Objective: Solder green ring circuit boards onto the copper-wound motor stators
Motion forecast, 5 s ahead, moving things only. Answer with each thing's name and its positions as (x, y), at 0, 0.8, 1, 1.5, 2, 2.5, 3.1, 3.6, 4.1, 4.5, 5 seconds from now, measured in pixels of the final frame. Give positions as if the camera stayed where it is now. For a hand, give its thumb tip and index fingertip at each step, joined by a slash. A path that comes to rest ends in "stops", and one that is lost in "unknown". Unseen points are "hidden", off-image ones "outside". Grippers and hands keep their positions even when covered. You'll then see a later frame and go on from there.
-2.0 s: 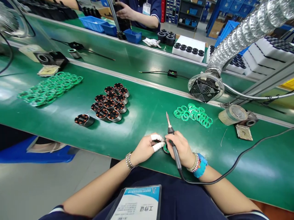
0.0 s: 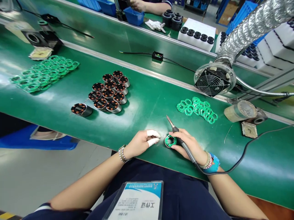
soldering iron: (184, 145) (178, 148) (188, 149) (206, 159) (202, 159) (184, 147) (183, 150) (186, 153) (192, 158) (202, 164) (207, 166)
left hand: (161, 141)/(162, 140) (169, 143)/(165, 144) (167, 144)/(164, 146) (166, 144)/(164, 147) (166, 144)/(164, 146) (166, 142)/(164, 143) (165, 144)/(164, 142) (167, 147)/(165, 147) (166, 146)/(164, 147) stops
right hand: (172, 146)/(170, 135) (170, 142)/(165, 139) (176, 141)/(172, 137) (188, 152)/(183, 149) (186, 153)/(180, 150) (174, 146)/(170, 137) (172, 146)/(173, 137) (174, 147)/(172, 139) (179, 149)/(175, 144) (188, 158)/(181, 154) (189, 158)/(183, 154)

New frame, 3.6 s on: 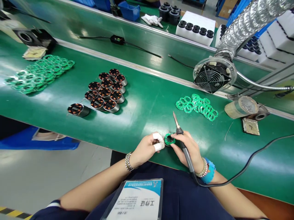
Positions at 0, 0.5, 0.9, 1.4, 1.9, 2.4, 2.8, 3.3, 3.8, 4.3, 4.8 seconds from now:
soldering iron: (186, 151) (191, 156) (202, 162) (206, 164) (185, 148) (184, 148) (184, 149) (183, 149) (184, 149) (182, 149) (184, 146)
left hand: (166, 145)/(164, 146) (165, 144)/(163, 145) (163, 144)/(162, 145) (163, 144)/(162, 145) (165, 147)/(163, 145) (159, 145)/(165, 143) (159, 146)/(164, 146) (161, 144)/(162, 144) (162, 144)/(163, 145) (164, 145)/(165, 146) (158, 141)/(162, 137)
right hand: (173, 145)/(171, 138) (178, 147)/(174, 143) (187, 156)/(180, 153) (188, 157)/(182, 153) (172, 146)/(172, 135) (172, 146)/(172, 136) stops

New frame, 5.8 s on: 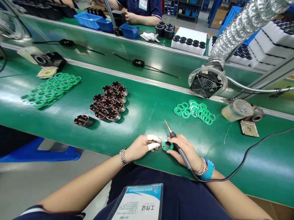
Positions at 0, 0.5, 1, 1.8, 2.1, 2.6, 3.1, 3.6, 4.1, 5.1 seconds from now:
left hand: (161, 146)/(161, 145) (164, 144)/(160, 145) (161, 143)/(162, 144) (165, 140)/(165, 137) (160, 145)/(162, 146) (161, 143)/(162, 143) (163, 141)/(161, 142) (163, 143)/(163, 141) (167, 140)/(163, 142) (161, 148)/(166, 148)

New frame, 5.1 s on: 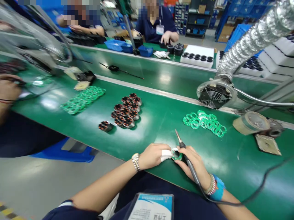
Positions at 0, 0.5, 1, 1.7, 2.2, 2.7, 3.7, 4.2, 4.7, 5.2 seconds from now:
soldering iron: (189, 163) (188, 158) (187, 153) (208, 149) (197, 131) (200, 131) (193, 152) (191, 166) (185, 163) (195, 164)
motor stator with green board on top: (176, 154) (166, 160) (165, 160) (176, 154) (180, 87) (164, 88) stops
copper-wound motor stator: (106, 126) (106, 126) (106, 126) (106, 126) (106, 126) (106, 126) (143, 126) (170, 158) stops
green ring circuit board: hidden hidden hidden hidden hidden hidden (185, 145) (179, 158) (181, 157) (183, 156)
left hand: (171, 157)/(175, 158) (174, 157)/(173, 157) (178, 155)/(174, 149) (178, 164)/(179, 149) (179, 96)/(176, 91) (181, 103)/(180, 91) (147, 131)/(147, 129) (171, 166)/(177, 159) unknown

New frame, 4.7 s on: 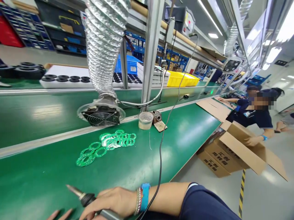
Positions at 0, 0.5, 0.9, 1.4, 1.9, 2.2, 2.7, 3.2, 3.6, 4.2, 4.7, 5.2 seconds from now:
soldering iron: (101, 210) (109, 198) (121, 185) (125, 184) (124, 186) (124, 187) (124, 182) (118, 190) (112, 181) (98, 187) (97, 186) (104, 185)
green ring circuit board: (88, 212) (92, 207) (94, 200) (94, 200) (94, 200) (94, 200) (94, 200) (98, 197) (96, 197) (84, 208) (84, 204) (92, 192)
right hand: outside (91, 211)/(87, 203) (106, 189)/(100, 192) (110, 195)/(104, 197) (109, 197)/(102, 201) (110, 197)/(103, 202) (111, 192)/(105, 190) (107, 191)/(95, 194) (93, 198)/(95, 181) (82, 219)/(78, 197) (80, 218)/(80, 194) (88, 201)/(81, 190)

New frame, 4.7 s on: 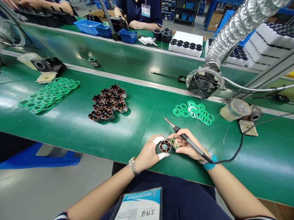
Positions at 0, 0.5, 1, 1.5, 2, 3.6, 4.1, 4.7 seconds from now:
soldering iron: (189, 142) (189, 143) (187, 144) (176, 150) (176, 149) hidden (186, 149) (189, 145)
left hand: (169, 154)/(167, 141) (167, 154)/(167, 140) (166, 153)/(165, 140) (167, 152)/(169, 147) (166, 150)/(169, 145) (168, 151)/(171, 144) (164, 149)/(169, 145) (164, 156)/(158, 143)
right hand: (177, 152)/(178, 137) (177, 144)/(177, 134) (175, 147)/(173, 135) (171, 144)/(166, 141) (172, 141)/(166, 139) unknown

